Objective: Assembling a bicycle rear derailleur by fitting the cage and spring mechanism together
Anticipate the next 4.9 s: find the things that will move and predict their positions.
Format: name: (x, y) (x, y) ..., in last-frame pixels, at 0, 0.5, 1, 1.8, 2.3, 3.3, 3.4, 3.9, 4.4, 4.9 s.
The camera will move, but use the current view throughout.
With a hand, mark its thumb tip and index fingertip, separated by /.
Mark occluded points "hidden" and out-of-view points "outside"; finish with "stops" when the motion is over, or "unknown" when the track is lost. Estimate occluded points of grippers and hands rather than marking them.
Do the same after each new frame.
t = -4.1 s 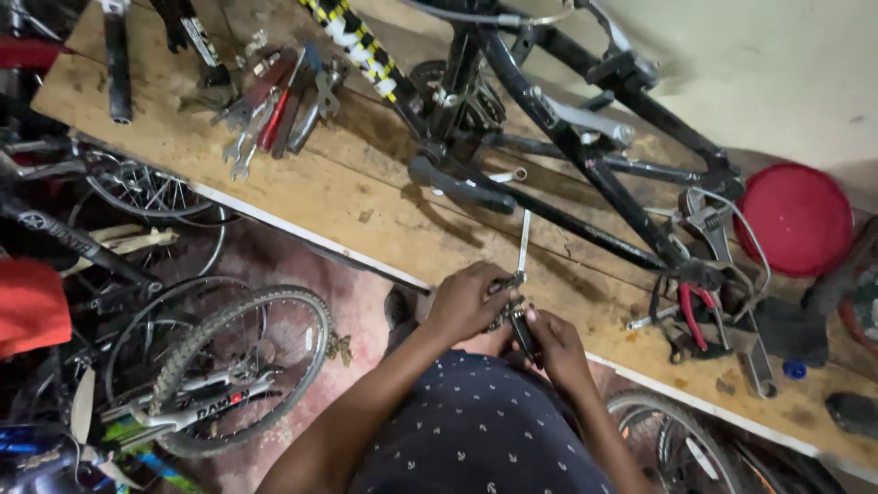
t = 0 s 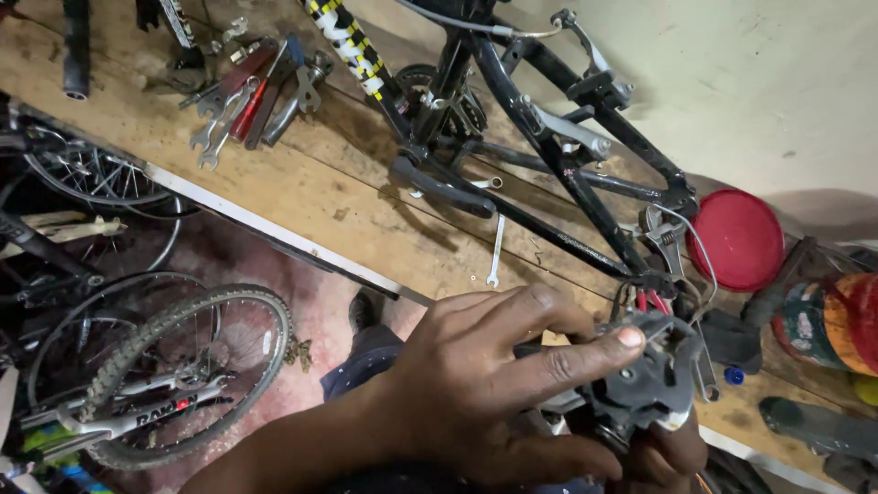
black rear derailleur: (631, 381) (552, 317) (539, 325) (530, 340) (527, 352) (523, 324) (526, 325) (586, 329) (633, 329) (715, 384)
black folding multi-tool: hidden (560, 372) (556, 372) (550, 382) (549, 393) hidden hidden hidden (557, 291) (557, 291)
left hand: (610, 462)/(635, 339) (524, 313)/(556, 276) (516, 314)/(537, 284) (506, 329)/(531, 302) (493, 345)/(528, 306) (488, 329)/(486, 298) (494, 324)/(492, 293) (543, 315)/(544, 283) (604, 326)/(581, 297) (702, 395)/(658, 361)

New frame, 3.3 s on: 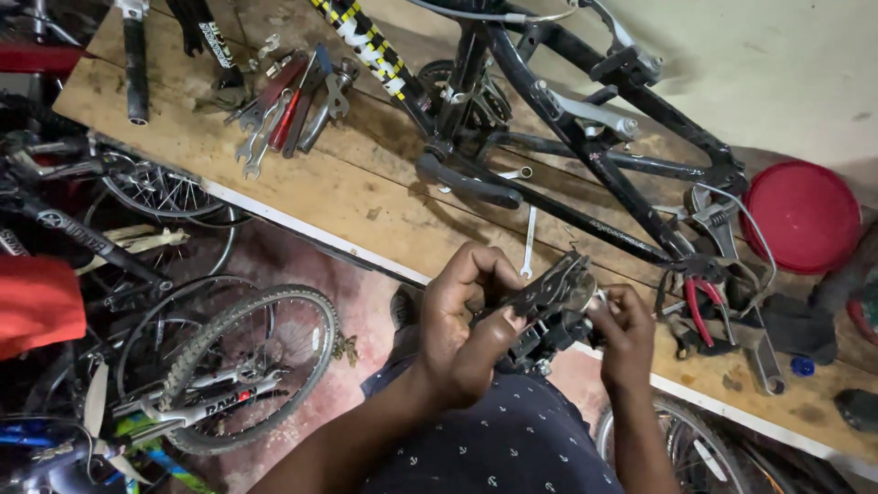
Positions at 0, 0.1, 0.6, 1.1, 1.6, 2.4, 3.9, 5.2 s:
black rear derailleur: (551, 313) (555, 314) (613, 315) (667, 315) (767, 373) (732, 382) (522, 419) (439, 441)
left hand: (515, 319)/(514, 288) (521, 313)/(519, 283) (566, 302)/(567, 270) (633, 312)/(610, 284) (749, 385)/(700, 349) (708, 397)/(664, 370) (486, 438)/(478, 411) (409, 458)/(404, 433)
right hand: (591, 304)/(592, 305) (583, 302)/(588, 299) (578, 307)/(582, 303) outside outside (628, 396)/(628, 383) (536, 333)/(552, 326) (483, 310)/(502, 293)

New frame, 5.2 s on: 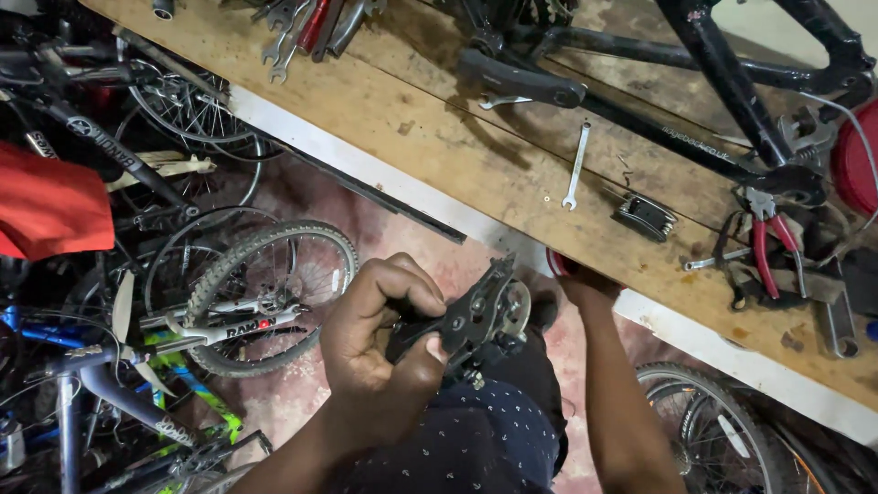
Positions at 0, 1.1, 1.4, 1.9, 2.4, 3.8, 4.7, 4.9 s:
black rear derailleur: (473, 322) (485, 295) (489, 287) (510, 270) (559, 283) (682, 262) (708, 267) (708, 263)
left hand: (438, 335)/(433, 312) (452, 305)/(475, 270) (459, 294)/(484, 267) (480, 300)/(498, 246) (499, 318)/(519, 296) (697, 319)/(670, 292) (721, 346)/(712, 306) (724, 346)/(716, 306)
right hand: (512, 252)/(534, 238) (493, 305)/(508, 293) (503, 326)/(519, 312) (538, 326)/(557, 318) (595, 324)/(645, 297) (766, 281)/outside (823, 271)/outside (859, 291)/outside

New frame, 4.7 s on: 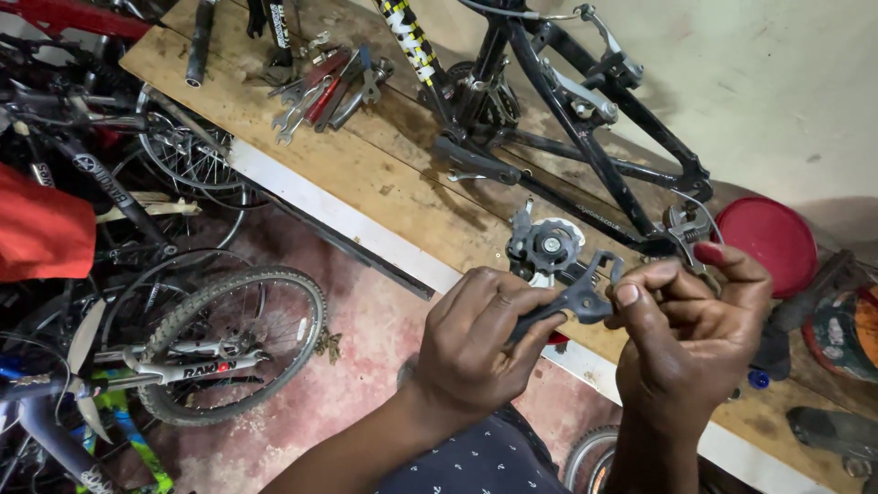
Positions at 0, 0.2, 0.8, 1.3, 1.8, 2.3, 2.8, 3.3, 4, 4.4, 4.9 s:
black rear derailleur: (560, 272) (560, 269) (554, 267) (540, 270) (530, 266) (517, 257) (484, 265) (469, 277) (447, 294) (455, 295) (470, 279)
left hand: (558, 310)/(552, 286) (560, 311)/(553, 286) (558, 309)/(552, 291) (545, 310)/(540, 297) (537, 305)/(531, 291) (526, 295)/(520, 283) (490, 296)/(481, 269) (470, 303)/(463, 287) (443, 324)/(438, 308) (453, 321)/(450, 303) (469, 302)/(464, 288)
right hand: (626, 280)/(699, 257) (640, 290)/(701, 252) (614, 370)/(590, 306) (606, 382)/(579, 310) (606, 386)/(576, 308) (594, 364)/(569, 304) (512, 359)/(527, 332) (513, 350)/(521, 334) (506, 333)/(517, 339) (502, 343)/(518, 326) (488, 365)/(501, 354)

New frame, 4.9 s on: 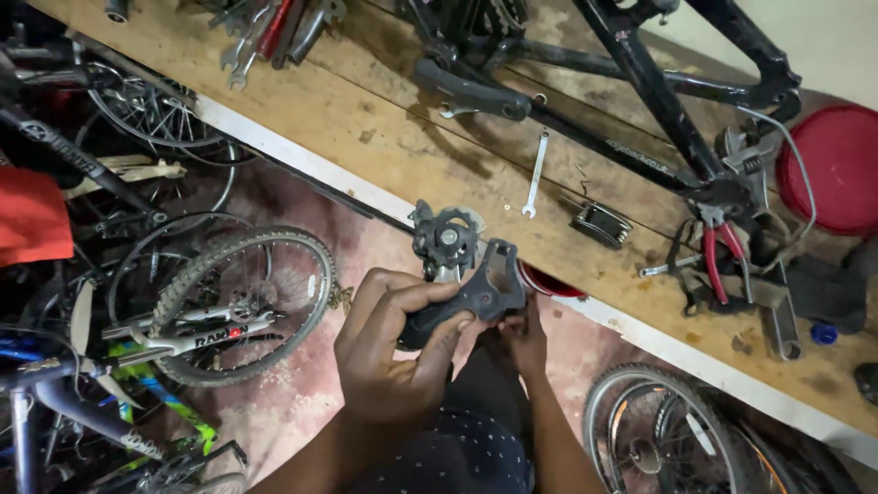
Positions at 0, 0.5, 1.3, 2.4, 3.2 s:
black rear derailleur: (460, 270) (544, 271) (632, 219) (553, 117) (612, 198)
left hand: (460, 302)/(451, 285) (540, 311)/(531, 288) (633, 260)/(626, 232) (547, 169)/(538, 141) (605, 247)/(598, 213)
right hand: (502, 324)/(517, 310) (671, 330)/(669, 316) (811, 297)/(822, 274) (803, 243)/(802, 244) (703, 142)/(619, 165)

